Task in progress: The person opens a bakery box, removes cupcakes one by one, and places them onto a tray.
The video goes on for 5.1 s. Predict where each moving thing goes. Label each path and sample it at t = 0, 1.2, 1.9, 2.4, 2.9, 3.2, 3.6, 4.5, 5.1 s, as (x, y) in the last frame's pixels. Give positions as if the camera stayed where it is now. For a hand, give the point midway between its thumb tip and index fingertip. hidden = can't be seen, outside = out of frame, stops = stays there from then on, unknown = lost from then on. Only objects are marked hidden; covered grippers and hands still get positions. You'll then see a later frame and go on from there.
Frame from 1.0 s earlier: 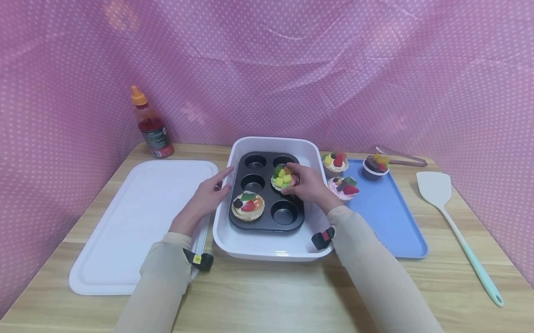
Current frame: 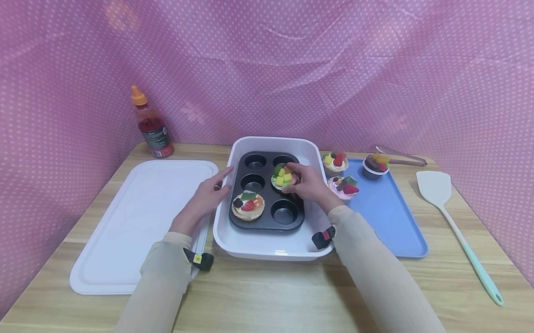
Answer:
cupcake with yellow and green fruit topping: (285, 179) (288, 171) (288, 170) (291, 166) (306, 155) (329, 148) (362, 151) (396, 176) (390, 188)
right hand: (281, 176) (286, 167) (288, 166) (292, 162) (307, 152) (330, 145) (362, 149) (394, 169) (386, 184)

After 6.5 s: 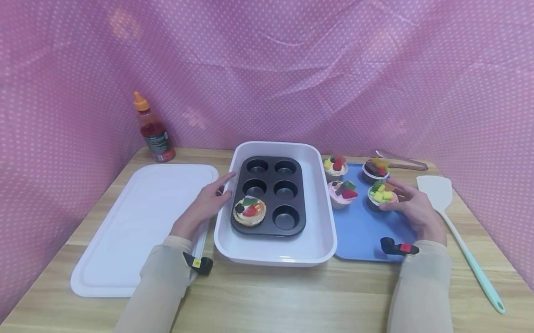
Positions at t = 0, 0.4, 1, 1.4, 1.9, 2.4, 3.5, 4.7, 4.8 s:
right hand: (376, 192) (377, 191) (382, 187) (395, 174) (396, 159) (373, 148) (306, 151) (260, 183) (257, 187)

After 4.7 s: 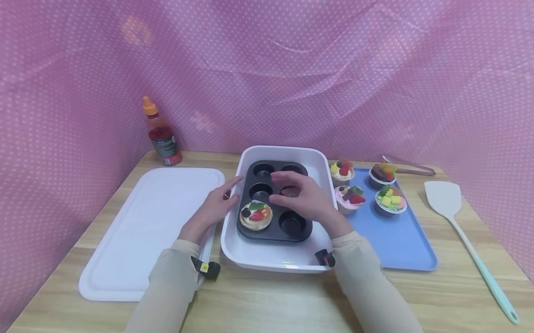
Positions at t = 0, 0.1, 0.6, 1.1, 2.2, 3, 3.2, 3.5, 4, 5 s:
cream cupcake with strawberry and blackberry: (255, 216) (255, 216) (255, 216) (256, 215) (256, 215) (257, 215) (256, 215) (257, 214) (257, 214) (260, 206)
right hand: (267, 188) (264, 191) (260, 198) (255, 206) (251, 213) (251, 212) (251, 211) (251, 211) (251, 209) (252, 199)

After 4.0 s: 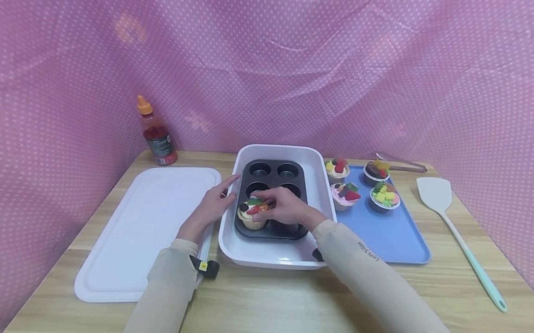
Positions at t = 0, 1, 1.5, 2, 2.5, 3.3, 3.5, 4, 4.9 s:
cream cupcake with strawberry and blackberry: (254, 212) (256, 204) (267, 198) (277, 187) (297, 165) (344, 159) (345, 165) (354, 192) (351, 218)
right hand: (248, 206) (249, 197) (260, 189) (272, 177) (299, 154) (347, 148) (349, 155) (356, 182) (348, 209)

